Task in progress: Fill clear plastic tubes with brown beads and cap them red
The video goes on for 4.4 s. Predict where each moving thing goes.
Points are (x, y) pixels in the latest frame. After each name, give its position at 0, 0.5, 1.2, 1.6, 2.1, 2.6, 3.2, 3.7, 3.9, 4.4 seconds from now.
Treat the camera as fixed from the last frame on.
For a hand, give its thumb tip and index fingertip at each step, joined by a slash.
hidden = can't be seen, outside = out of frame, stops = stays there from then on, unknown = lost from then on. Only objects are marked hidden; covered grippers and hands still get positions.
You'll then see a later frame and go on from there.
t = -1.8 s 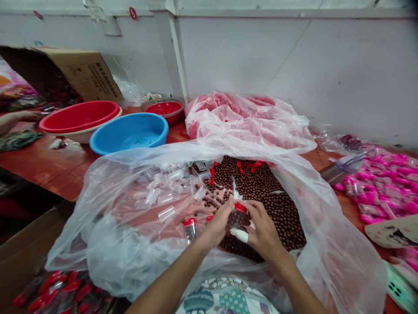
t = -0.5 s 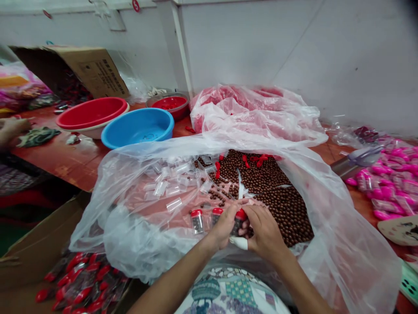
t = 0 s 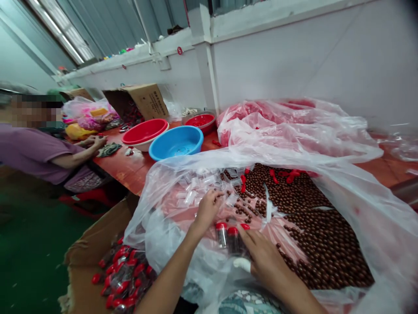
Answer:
clear plastic tube: hidden hidden (246, 191) (258, 182) (260, 177) (258, 184) (264, 193) (269, 191) (273, 194) (273, 207)
red flip cap: hidden hidden (266, 192) (301, 228) (295, 234) (300, 232) (299, 235) (300, 227) (302, 216) (288, 201)
left hand: (224, 199)/(228, 195) (235, 198)/(241, 192) (249, 192)/(249, 187) (260, 183)/(259, 179) (263, 177)/(260, 173) (259, 187)/(257, 179) (267, 195)/(266, 189) (271, 193)/(268, 185) (273, 196)/(272, 187) (275, 216)/(274, 200)
right hand: (243, 256)/(238, 228) (283, 214)/(267, 201) (277, 201)/(266, 189) (306, 239)/(298, 220) (296, 243)/(292, 224) (302, 239)/(294, 226) (300, 244)/(293, 231) (302, 235)/(297, 221) (304, 222)/(301, 210) (293, 210)/(289, 197)

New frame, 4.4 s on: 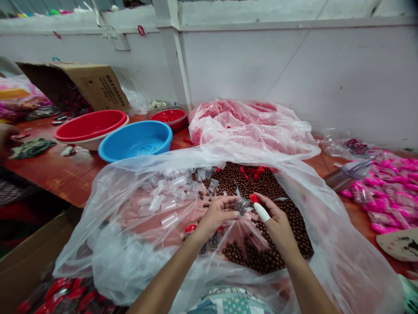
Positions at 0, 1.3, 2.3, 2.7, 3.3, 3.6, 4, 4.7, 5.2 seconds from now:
clear plastic tube: (240, 207) (239, 231) (237, 233) (239, 238) (237, 230) (227, 224) (232, 231) (250, 245) (251, 247)
red flip cap: (253, 199) (243, 220) (242, 222) (245, 225) (243, 219) (231, 211) (239, 219) (259, 235) (260, 238)
left hand: (242, 215)/(241, 199) (236, 210)/(244, 216) (233, 209)/(241, 210) (234, 208)/(243, 210) (235, 209)/(241, 205) (226, 204)/(234, 203) (228, 207)/(242, 217) (250, 222)/(257, 226) (251, 223)/(259, 227)
right hand: (257, 207)/(254, 195) (236, 237)/(239, 215) (240, 241)/(236, 214) (242, 237)/(237, 220) (239, 240)/(243, 211) (277, 233)/(260, 219) (272, 228)/(260, 219) (255, 228)/(250, 222) (258, 238)/(249, 229)

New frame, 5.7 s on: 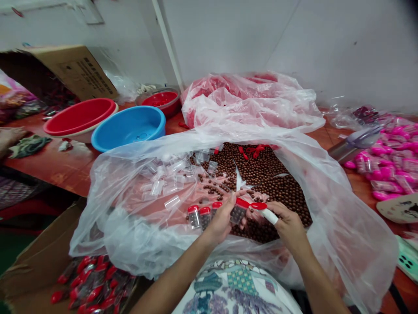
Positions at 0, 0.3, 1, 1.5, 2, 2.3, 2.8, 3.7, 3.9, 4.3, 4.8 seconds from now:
clear plastic tube: (238, 214) (237, 215) (234, 219) (234, 224) (206, 222) (213, 216) stops
red flip cap: (242, 203) (240, 204) (236, 207) (236, 214) (205, 210) (213, 206) stops
clear plastic tube: hidden hidden hidden hidden hidden hidden (214, 175) (230, 156) (230, 156) (223, 167) (221, 173)
left hand: (235, 194)/(244, 192) (232, 194)/(246, 194) (227, 197)/(238, 192) (234, 203)/(242, 197) (189, 187)/(193, 186) (196, 175)/(200, 174) (215, 175)/(217, 170) (231, 158)/(229, 153) (232, 157)/(229, 153) (224, 169)/(221, 164) (222, 176)/(221, 169)
right hand: (262, 213)/(256, 208) (241, 225)/(245, 197) (239, 224)/(237, 195) (236, 230)/(234, 206) (213, 231)/(210, 202) (218, 216)/(211, 206) (261, 208)/(249, 197) (257, 207)/(247, 197) (262, 207)/(249, 194) (261, 194)/(248, 184) (251, 163)/(244, 154)

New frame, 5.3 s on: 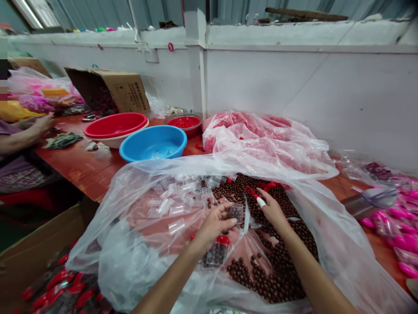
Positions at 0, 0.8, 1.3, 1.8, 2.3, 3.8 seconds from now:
clear plastic tube: (236, 213) (244, 230) (245, 237) (248, 243) (250, 247) (235, 241)
red flip cap: (253, 193) (262, 215) (252, 230) (257, 237) (257, 243) (240, 228)
left hand: (239, 221)/(236, 208) (245, 241)/(245, 224) (249, 246)/(250, 229) (250, 253)/(253, 236) (250, 258)/(254, 241) (236, 219)/(249, 223)
right hand: (258, 198)/(255, 189) (270, 233)/(264, 213) (268, 251)/(256, 234) (263, 248)/(256, 231) (266, 255)/(256, 238) (286, 258)/(268, 243)

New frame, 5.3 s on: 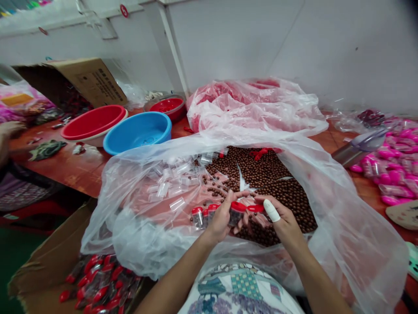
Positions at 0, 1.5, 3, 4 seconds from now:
clear bead tube with red cap: (206, 218) (206, 218) (206, 218) (200, 226)
clear bead tube with red cap: (213, 214) (213, 214) (213, 214) (207, 225)
clear plastic tube: (234, 217) (230, 215) (218, 231) (215, 223)
red flip cap: (238, 207) (232, 203) (219, 218) (214, 212)
left hand: (233, 192)/(247, 193) (229, 195)/(244, 192) (215, 208)/(231, 224) (206, 218)/(201, 212)
right hand: (266, 203)/(256, 198) (259, 211)/(251, 201) (223, 240)/(218, 213) (217, 224)/(212, 204)

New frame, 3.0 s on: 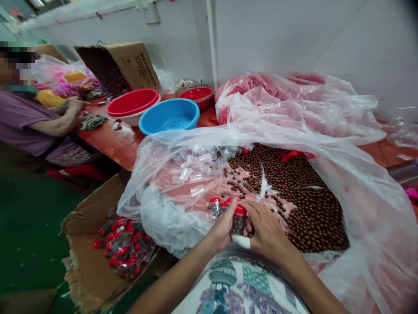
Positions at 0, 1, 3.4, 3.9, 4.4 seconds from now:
clear bead tube with red cap: (229, 202) (225, 214) hidden hidden hidden
clear plastic tube: (238, 223) (234, 215) hidden hidden hidden
red flip cap: (240, 210) (233, 204) hidden hidden hidden
clear plastic tube: (197, 190) (197, 190) (197, 190) (201, 180) (261, 205)
left hand: (237, 200)/(252, 219) (227, 207)/(220, 201) (173, 192)/(178, 185) (209, 186)/(208, 176) (267, 210)/(268, 207)
right hand: (242, 233)/(240, 206) (234, 216)/(232, 196) (226, 229)/(209, 227) (283, 241)/(270, 231) (321, 257)/(302, 234)

